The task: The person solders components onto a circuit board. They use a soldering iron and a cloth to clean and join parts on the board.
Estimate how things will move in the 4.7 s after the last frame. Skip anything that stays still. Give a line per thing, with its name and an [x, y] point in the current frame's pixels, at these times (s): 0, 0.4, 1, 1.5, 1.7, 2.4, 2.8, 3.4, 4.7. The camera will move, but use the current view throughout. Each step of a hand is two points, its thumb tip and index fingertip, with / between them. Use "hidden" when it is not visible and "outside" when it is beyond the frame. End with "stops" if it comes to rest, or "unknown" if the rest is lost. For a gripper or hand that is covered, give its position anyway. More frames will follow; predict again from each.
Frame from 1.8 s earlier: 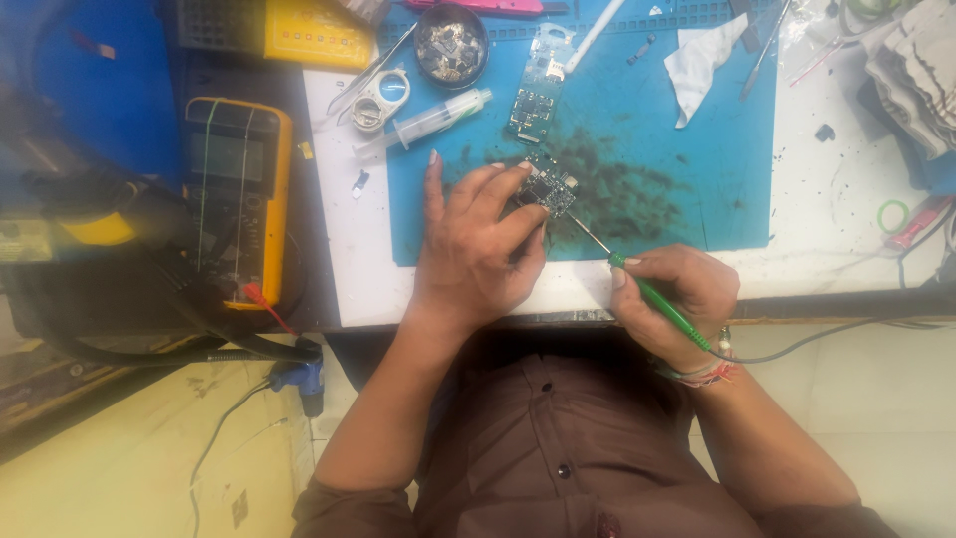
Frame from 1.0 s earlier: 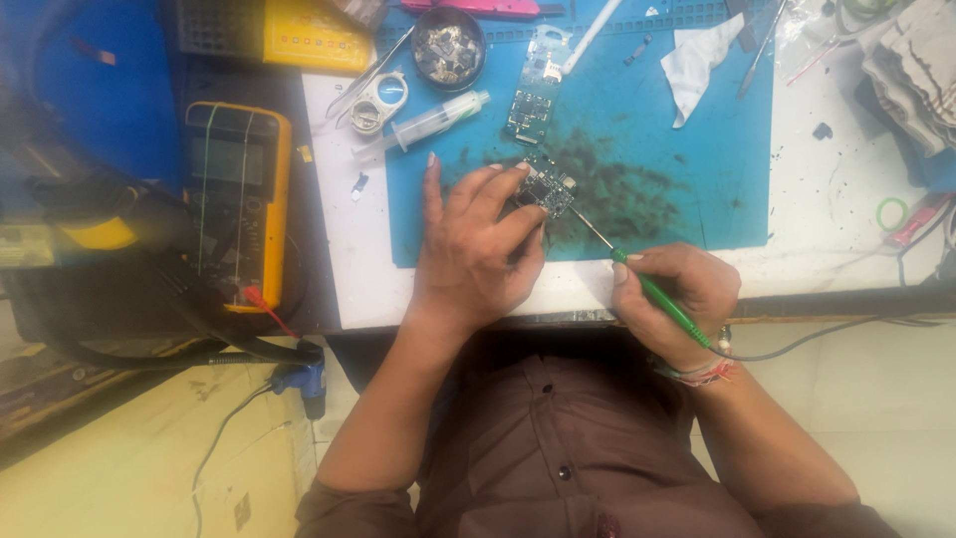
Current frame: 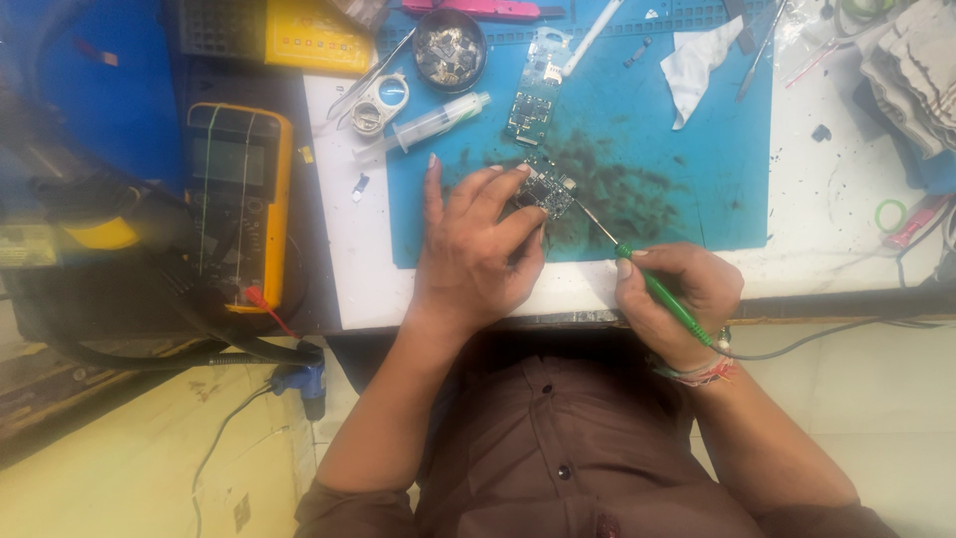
right hand: [625, 265]/[640, 258] [625, 262]/[641, 255] [623, 263]/[637, 256] [624, 267]/[637, 262] [620, 273]/[631, 266] stops

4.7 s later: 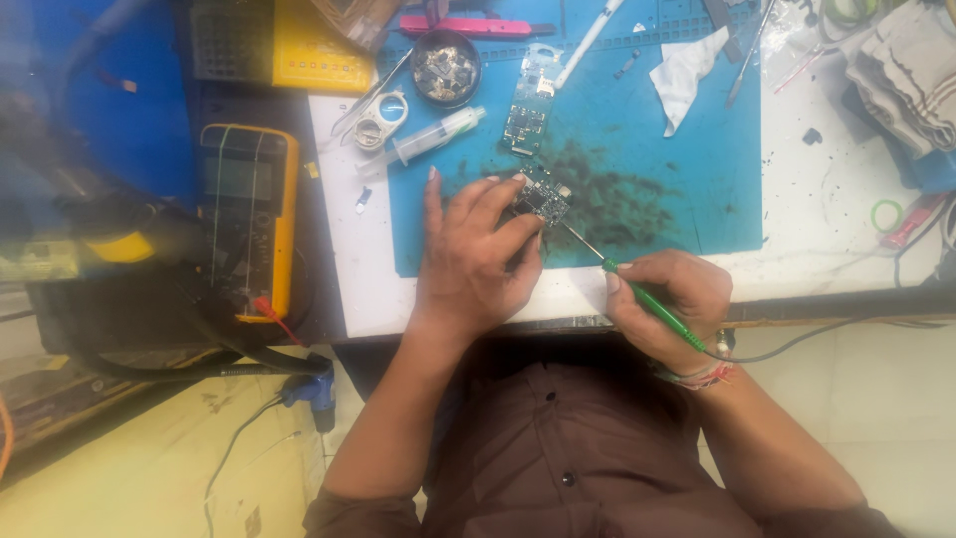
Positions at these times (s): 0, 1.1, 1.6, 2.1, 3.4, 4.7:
green soldering iron: [632, 287] [635, 284] [637, 284] [636, 284] [653, 275] [633, 278]
right hand: [613, 273]/[626, 269] [618, 273]/[629, 266] [620, 273]/[631, 266] [617, 274]/[628, 267] [642, 265]/[650, 256] [614, 269]/[629, 262]

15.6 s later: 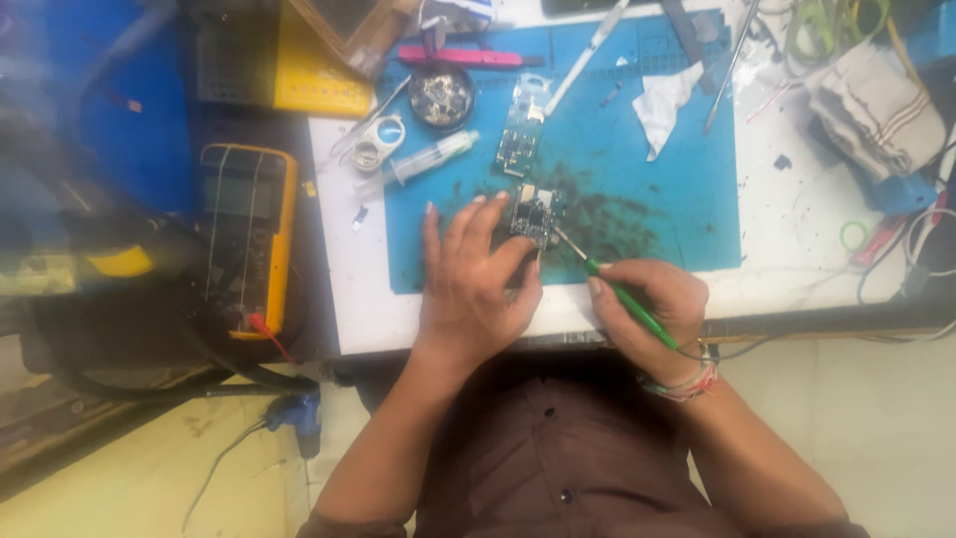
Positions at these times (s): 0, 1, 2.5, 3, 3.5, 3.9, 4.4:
left hand: [536, 266]/[527, 243] [525, 258]/[504, 203] [531, 264]/[524, 224] stops

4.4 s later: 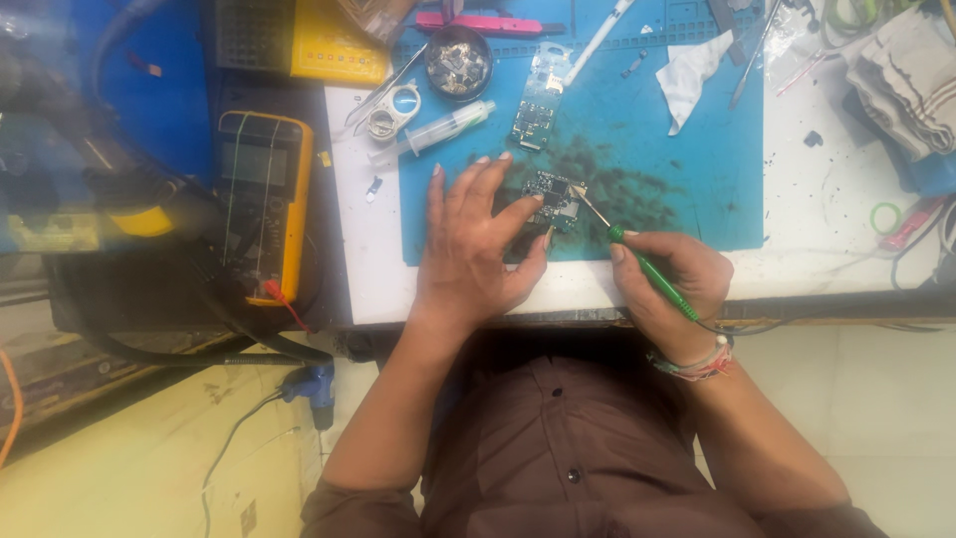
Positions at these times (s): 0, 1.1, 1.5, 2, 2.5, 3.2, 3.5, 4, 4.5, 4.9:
green soldering iron: [635, 256] [632, 268] [632, 271] [631, 274] [629, 274] [629, 273] [649, 265] [654, 271] [648, 269] [646, 273]
left hand: [543, 242]/[536, 202] [543, 241]/[536, 201] [542, 241]/[535, 200] [545, 239]/[538, 197] [545, 239]/[539, 197] [541, 241]/[535, 201] [541, 243]/[535, 201] [572, 239]/[536, 173] [536, 244]/[561, 172] [554, 241]/[549, 196]
right hand: [619, 249]/[629, 237] [617, 258]/[628, 250] [615, 262]/[626, 255] [616, 264]/[625, 258] [614, 266]/[623, 261] [617, 267]/[625, 260] [637, 255]/[649, 247] [642, 256]/[646, 250] [634, 257]/[647, 249] [629, 263]/[643, 255]

